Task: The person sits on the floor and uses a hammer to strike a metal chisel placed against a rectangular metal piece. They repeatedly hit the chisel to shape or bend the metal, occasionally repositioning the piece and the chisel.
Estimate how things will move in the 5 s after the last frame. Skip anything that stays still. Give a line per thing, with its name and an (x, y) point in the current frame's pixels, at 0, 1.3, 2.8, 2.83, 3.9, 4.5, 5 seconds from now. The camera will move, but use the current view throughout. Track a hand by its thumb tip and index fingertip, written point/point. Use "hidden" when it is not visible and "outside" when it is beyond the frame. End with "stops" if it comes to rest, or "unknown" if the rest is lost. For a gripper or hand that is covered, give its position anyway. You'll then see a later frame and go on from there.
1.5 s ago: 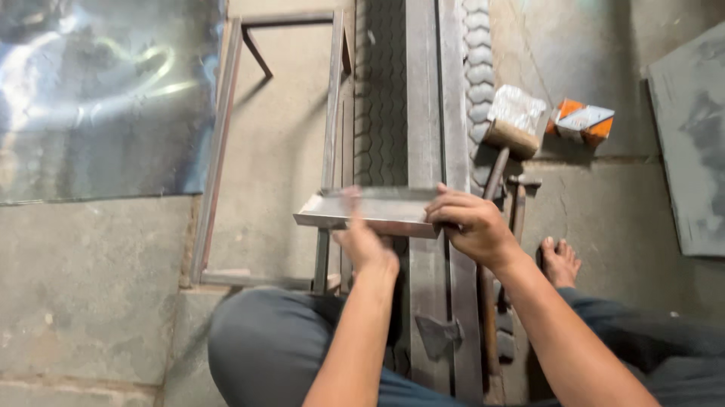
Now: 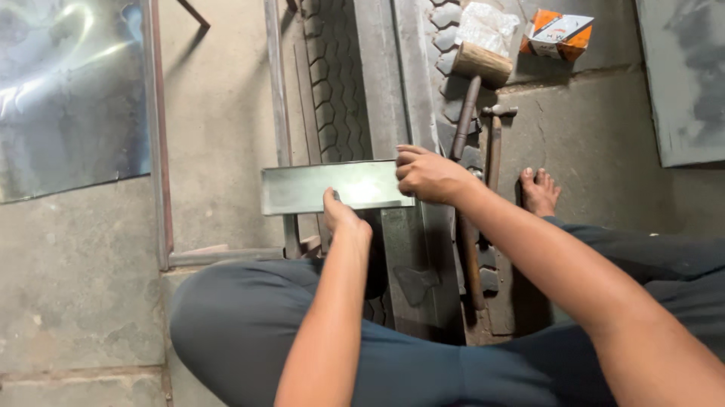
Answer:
wide flat metal chisel: (416, 283) (369, 194) (394, 188) (393, 187) (395, 189) (396, 199) (366, 166)
ball-peen hammer: (469, 251) (477, 215) (489, 195) (490, 191) (382, 166) (418, 200) (537, 185)
left hand: (333, 191)/(341, 195) (364, 177)/(364, 194) (417, 184)/(403, 193) (417, 184)/(403, 193) (417, 188)/(401, 192) (421, 191)/(405, 198) (369, 168)/(366, 165)
right hand: (414, 190)/(412, 194) (465, 224)/(493, 216) (496, 206)/(512, 199) (503, 200)/(517, 197) (462, 222)/(481, 220) (459, 222)/(485, 220) (545, 199)/(536, 227)

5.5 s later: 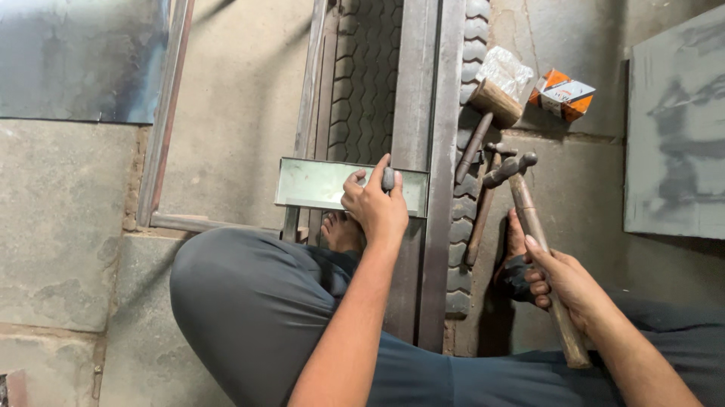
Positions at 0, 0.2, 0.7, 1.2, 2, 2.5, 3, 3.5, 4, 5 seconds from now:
rectangular sheet-metal tray: (349, 187) (349, 187) (349, 187) (345, 184) (343, 179) (344, 177) (349, 182) (347, 183) (378, 81) (428, 134)
wide flat metal chisel: (389, 180) (398, 191) (407, 191) (408, 185) (407, 185) (403, 181) (407, 283) (402, 316) stops
ball-peen hammer: (532, 232) (527, 227) (516, 233) (463, 201) (439, 154) (485, 190) (509, 228) (494, 224) (493, 226) (425, 217)
left hand: (398, 175)/(387, 160) (405, 184)/(393, 189) (422, 196)/(404, 188) (422, 192)/(403, 198) (420, 191)/(401, 194) (419, 187)/(399, 188) (413, 296)/(397, 280) (365, 188)/(352, 217) (368, 99)/(337, 85) (427, 157)/(412, 89)
right hand: (529, 239)/(526, 260) (522, 240)/(523, 259) (510, 248)/(512, 264) (495, 238)/(508, 242) (489, 204)/(503, 219) (526, 239)/(522, 257) (523, 264)/(526, 286) (508, 267)/(510, 276) (503, 272)/(503, 282) (433, 244)/(436, 244)

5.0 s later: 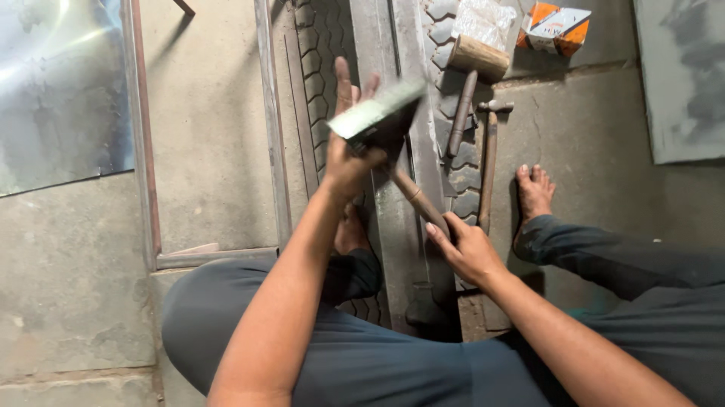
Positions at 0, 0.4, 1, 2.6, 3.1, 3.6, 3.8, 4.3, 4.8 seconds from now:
rectangular sheet-metal tray: (382, 122) (348, 81) (335, 89) (381, 126) (378, 126) (375, 125) (366, 122) (362, 127) (362, 126)
ball-peen hammer: (419, 201) (421, 182) (422, 184) (423, 221) (424, 207) (415, 218) (404, 216) (408, 226) (404, 225)
left hand: (387, 146)/(356, 76) (374, 104)/(373, 115) (340, 105)/(334, 115) (372, 81)/(364, 86) unknown
right hand: (431, 228)/(437, 226) (439, 215)/(444, 223) (440, 214)/(453, 228) (436, 254)/(430, 213) (434, 252)/(434, 201) (423, 262)/(421, 214) (418, 260)/(413, 213) (420, 269)/(418, 225) (412, 262)/(406, 218)

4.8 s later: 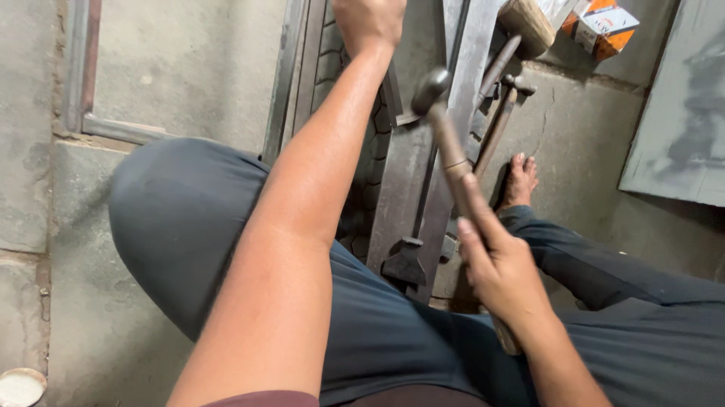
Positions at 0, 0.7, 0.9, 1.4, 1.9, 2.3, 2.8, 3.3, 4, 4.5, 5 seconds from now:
rectangular sheet-metal tray: (415, 54) (414, 56) (420, 52) (418, 51) (425, 54) (421, 53) (413, 51) (393, 38) (353, 92) (352, 92) (333, 77)
ball-peen hammer: (462, 183) (462, 180) (485, 167) (475, 173) (487, 178) (472, 183) (458, 187) (505, 169) (533, 189) (534, 199) (587, 191)
left hand: outside outside outside outside outside outside outside outside/(354, 2) (333, 83)/(336, 121) (331, 78)/(335, 114) (314, 61)/(316, 94)
right hand: (459, 226)/(465, 176) (462, 221)/(468, 175) (480, 212)/(486, 161) (476, 219)/(483, 170) (482, 219)/(486, 174) (468, 225)/(473, 178) (457, 228)/(462, 181) (496, 224)/(504, 173) (508, 222)/(519, 178) (507, 228)/(513, 185) (514, 228)/(493, 211)

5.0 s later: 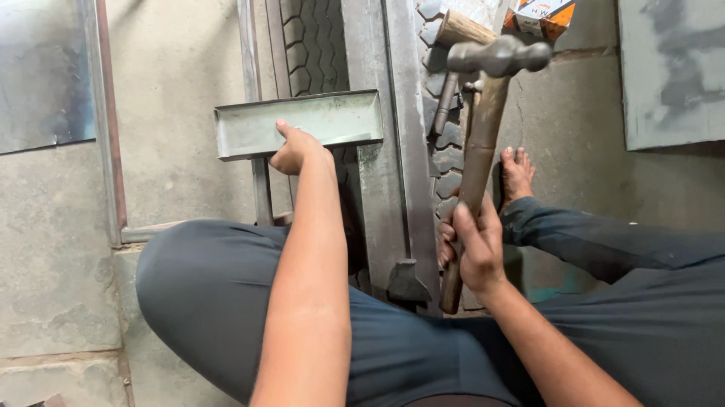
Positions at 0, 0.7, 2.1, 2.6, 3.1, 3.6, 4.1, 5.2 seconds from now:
rectangular sheet-metal tray: (299, 124) (303, 119) (299, 121) (297, 119) (297, 119) (225, 21) (377, 181) (424, 158)
ball-peen hammer: (480, 153) (428, 166) (414, 159) (446, 149) (447, 144) (426, 126) stops
left hand: (278, 118)/(291, 142) (281, 116)/(292, 145) (279, 120)/(289, 149) (276, 116)/(285, 147) (393, 105)/(363, 105) outside (278, 42)/(312, 70) (424, 156)/(408, 121)
right hand: (462, 203)/(450, 193) (417, 199)/(403, 211) (423, 173)/(403, 191) (451, 169)/(434, 181) (433, 185)/(452, 164) (520, 106)/(504, 104) (414, 182)/(394, 143) (452, 158)/(428, 127)

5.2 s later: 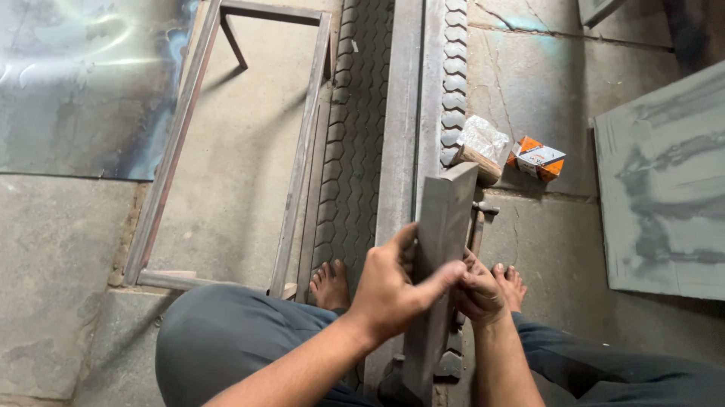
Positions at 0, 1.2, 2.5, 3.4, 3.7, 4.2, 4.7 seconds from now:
rectangular sheet-metal tray: (439, 266) (335, 219) (342, 211) (321, 179) (328, 183) (368, 209) (312, 227)
cross-peen hammer with long wooden handle: (478, 232) (478, 232) (481, 224) (462, 247) (469, 254) (499, 248) (520, 254)
left hand: (450, 263)/(436, 235) (258, 175)/(289, 182) (280, 175)/(314, 166) (285, 137)/(298, 146) (294, 154)/(303, 155) (346, 184)/(337, 178) (300, 227)/(297, 202)
right hand: (459, 271)/(440, 241) (438, 271)/(422, 258) (466, 255)/(468, 263) (488, 332)/(500, 278) (495, 334)/(506, 290) (474, 320)/(468, 272) (541, 265)/(523, 243)

